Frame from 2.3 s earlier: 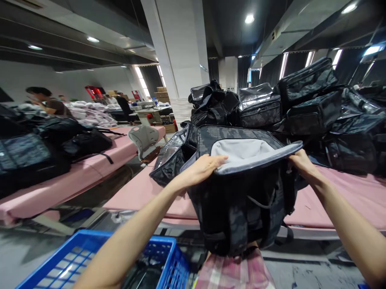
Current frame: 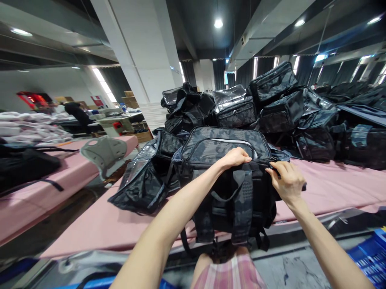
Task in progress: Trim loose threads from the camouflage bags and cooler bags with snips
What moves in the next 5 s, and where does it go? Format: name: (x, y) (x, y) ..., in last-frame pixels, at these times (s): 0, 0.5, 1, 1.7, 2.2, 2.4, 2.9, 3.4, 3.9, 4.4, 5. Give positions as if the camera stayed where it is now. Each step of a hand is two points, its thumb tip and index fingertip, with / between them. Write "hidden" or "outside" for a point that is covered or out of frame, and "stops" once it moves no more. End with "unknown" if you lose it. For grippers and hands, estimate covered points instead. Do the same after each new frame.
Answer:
black thread snips: (270, 165) (266, 165) (255, 166) (240, 167) (247, 172) (245, 176) (220, 178) (207, 183) (277, 187) (247, 194) (248, 191)
left hand: (250, 160)/(244, 165) (252, 161)/(250, 165) (173, 159)/(171, 158) (164, 153)/(168, 153) (213, 190)/(207, 189) (211, 190)/(211, 186) (205, 193)/(210, 188) (207, 191)/(203, 190) (232, 200)/(234, 191) (233, 195)/(237, 193) (232, 197)/(236, 196)

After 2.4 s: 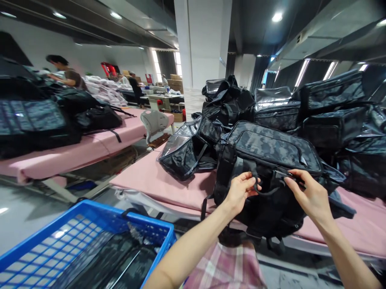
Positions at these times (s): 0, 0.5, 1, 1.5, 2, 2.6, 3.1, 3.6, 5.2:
camouflage backpack: (271, 177) (274, 176) (272, 176) (267, 175) (271, 177) (270, 179) (271, 180) (271, 180) (257, 177)
black thread snips: (293, 177) (266, 172) (256, 171) (322, 199) (290, 194) (291, 192) (281, 196) (280, 194) (309, 229)
left hand: (259, 178)/(255, 176) (253, 179)/(253, 177) (255, 178)/(249, 177) (270, 195)/(274, 188) (278, 190)/(279, 190) (277, 192)/(278, 192) (273, 193)/(274, 198) (277, 195)/(274, 197) (225, 185)/(223, 181)
right hand: (283, 179)/(286, 171) (268, 174)/(267, 172) (261, 174)/(262, 172) (319, 200)/(319, 197) (289, 196)/(289, 191) (291, 194)/(290, 191) (282, 199)/(283, 194) (283, 199)/(283, 194) (305, 223)/(300, 217)

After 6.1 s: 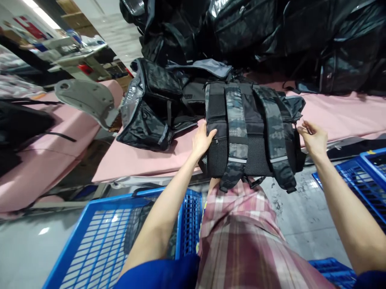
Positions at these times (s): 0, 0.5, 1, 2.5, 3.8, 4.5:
camouflage backpack: (250, 132) (252, 145) (256, 166) (258, 165) (238, 154) (253, 166)
black thread snips: (305, 128) (290, 147) hidden (290, 137) hidden (289, 135)
left hand: (215, 130)/(207, 123) (217, 154)/(212, 144) (213, 187)/(210, 175) (219, 185)/(213, 173) (281, 197)/(284, 187) (304, 210)/(299, 211)
right hand: (298, 128)/(303, 122) (281, 150)/(284, 147) (331, 1)/(302, 43) (291, 138)/(290, 137) (287, 120)/(279, 128) (293, 139)/(293, 135)

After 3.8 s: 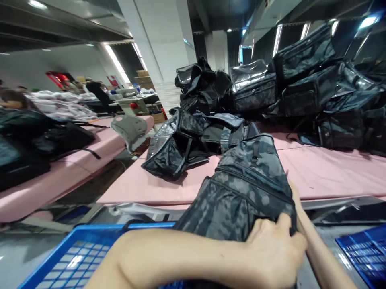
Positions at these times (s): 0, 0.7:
camouflage backpack: (244, 197) (258, 213)
left hand: (287, 253)/(289, 242) (318, 282)/(314, 284)
right hand: (288, 171)/(282, 176) (295, 190)/(294, 185)

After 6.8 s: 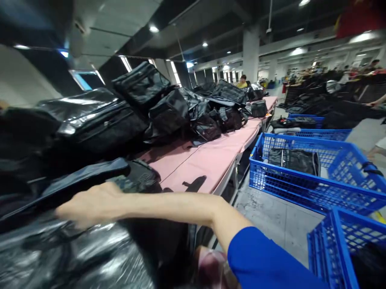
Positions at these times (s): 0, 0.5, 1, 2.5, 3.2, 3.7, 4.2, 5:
black thread snips: hidden (163, 147) outside outside outside outside outside outside
foil-lined cooler bag: hidden (128, 176) (126, 267) (160, 270) (161, 270) (163, 266) (164, 268) (159, 275)

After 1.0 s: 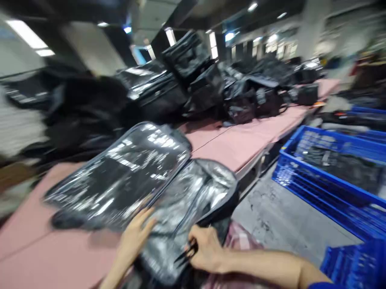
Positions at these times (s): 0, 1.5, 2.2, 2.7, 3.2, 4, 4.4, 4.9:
black thread snips: (186, 254) (212, 244) (209, 257) (205, 251) (210, 243) (207, 244) (218, 240) (215, 257)
foil-lined cooler bag: (169, 205) (188, 216) (188, 217) (190, 215) (190, 216) (187, 219) (189, 216) (189, 215)
left hand: (152, 218)/(149, 215) (200, 269)/(202, 272) (201, 258)/(196, 263) (207, 265)/(207, 265) (199, 267)/(203, 261) (214, 277)/(206, 272) (209, 283)/(211, 275) (208, 279)/(209, 271)
right hand: (188, 251)/(190, 246) (208, 253)/(209, 250) (209, 265)/(208, 267) (202, 259)/(203, 259) (207, 257)/(208, 249) (203, 256)/(204, 255) (216, 250)/(216, 240) (211, 261)/(213, 262)

